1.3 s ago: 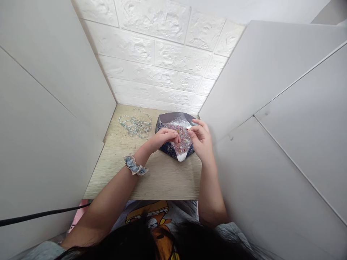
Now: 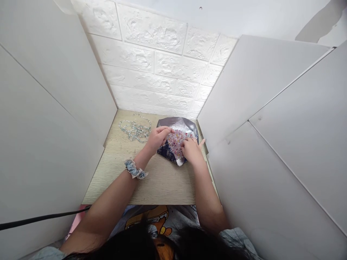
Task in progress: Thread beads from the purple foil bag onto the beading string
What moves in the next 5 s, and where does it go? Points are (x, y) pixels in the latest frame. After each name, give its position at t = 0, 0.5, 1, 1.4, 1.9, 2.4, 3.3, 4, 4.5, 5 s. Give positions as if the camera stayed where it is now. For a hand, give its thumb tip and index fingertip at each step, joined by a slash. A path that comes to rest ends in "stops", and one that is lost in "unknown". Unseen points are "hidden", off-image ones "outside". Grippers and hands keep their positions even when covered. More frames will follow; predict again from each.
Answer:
thin beading string: (172, 129) (175, 134) stops
left hand: (171, 130)/(173, 134) (175, 136)/(174, 140) (177, 137)/(178, 142) (177, 137)/(177, 142) (178, 136)/(179, 141) (177, 135)/(175, 143) (177, 137)/(177, 144) (177, 137)/(177, 144) (177, 137)/(174, 145) (176, 137)/(173, 145)
right hand: (184, 147)/(181, 149) (182, 137)/(179, 139) (182, 135)/(178, 139) (180, 136)/(181, 136) (181, 135)/(181, 136) (180, 137)/(176, 136) stops

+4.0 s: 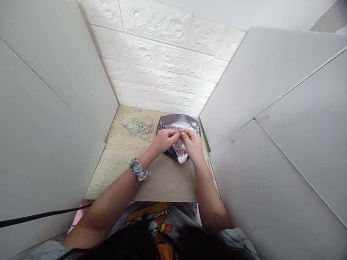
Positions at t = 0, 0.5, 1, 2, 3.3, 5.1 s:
thin beading string: (179, 132) (179, 132) (179, 132) (179, 132) (180, 129) (206, 137)
left hand: (180, 134)/(179, 141) (179, 134)/(176, 143) (179, 134)/(175, 143) (181, 133)/(174, 141) (159, 123)/(157, 129) (145, 121)/(149, 120)
right hand: (182, 133)/(179, 132) (181, 134)/(178, 133) (182, 134)/(179, 133) (181, 134)/(179, 135) (207, 128)/(205, 130) (265, 154)/(258, 150)

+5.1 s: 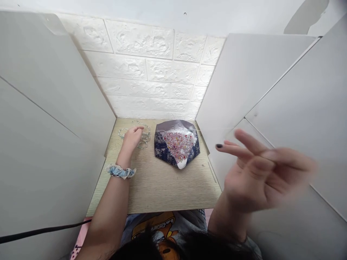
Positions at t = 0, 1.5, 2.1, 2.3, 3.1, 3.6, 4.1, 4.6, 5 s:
thin beading string: (201, 141) (167, 133) stops
left hand: (142, 131)/(146, 129) (168, 133)/(169, 136) (170, 134)/(170, 138) (171, 135)/(170, 138) (170, 134)/(171, 137) (171, 135)/(173, 137) (170, 134)/(172, 138) stops
right hand: (251, 155)/(245, 152) (183, 143)/(179, 146) (181, 146)/(180, 150) (180, 147)/(180, 151) (173, 133)/(171, 132) (172, 134)/(168, 133) (172, 135)/(167, 135) stops

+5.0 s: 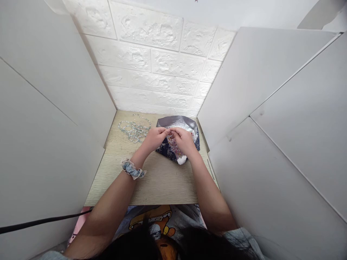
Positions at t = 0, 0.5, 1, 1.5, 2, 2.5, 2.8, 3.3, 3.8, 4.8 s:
left hand: (171, 130)/(171, 136) (170, 130)/(170, 135) (171, 130)/(170, 137) (171, 130)/(170, 138) (168, 132)/(168, 139) (171, 133)/(170, 138) (171, 132)/(170, 138) (169, 133)/(165, 140) (167, 133)/(163, 139) (170, 133)/(170, 139)

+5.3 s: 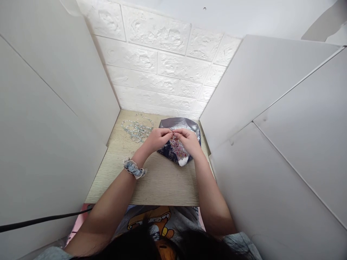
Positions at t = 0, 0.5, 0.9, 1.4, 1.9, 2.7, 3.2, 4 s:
left hand: (172, 134)/(171, 141) (170, 135)/(164, 141) (170, 136)/(163, 141) (170, 135)/(164, 141) (171, 136)/(166, 142) stops
right hand: (175, 134)/(171, 133) (174, 135)/(171, 134) (174, 136)/(171, 134) (174, 135)/(171, 134) (174, 136)/(170, 135) (173, 138)/(172, 141) (173, 136)/(170, 137) (173, 136)/(170, 139)

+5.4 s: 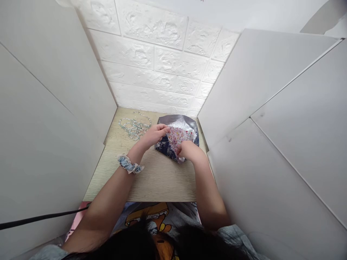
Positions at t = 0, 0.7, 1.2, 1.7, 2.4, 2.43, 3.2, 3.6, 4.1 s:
right hand: (181, 157)/(178, 158) (177, 147)/(176, 149) (175, 130)/(173, 132) stops

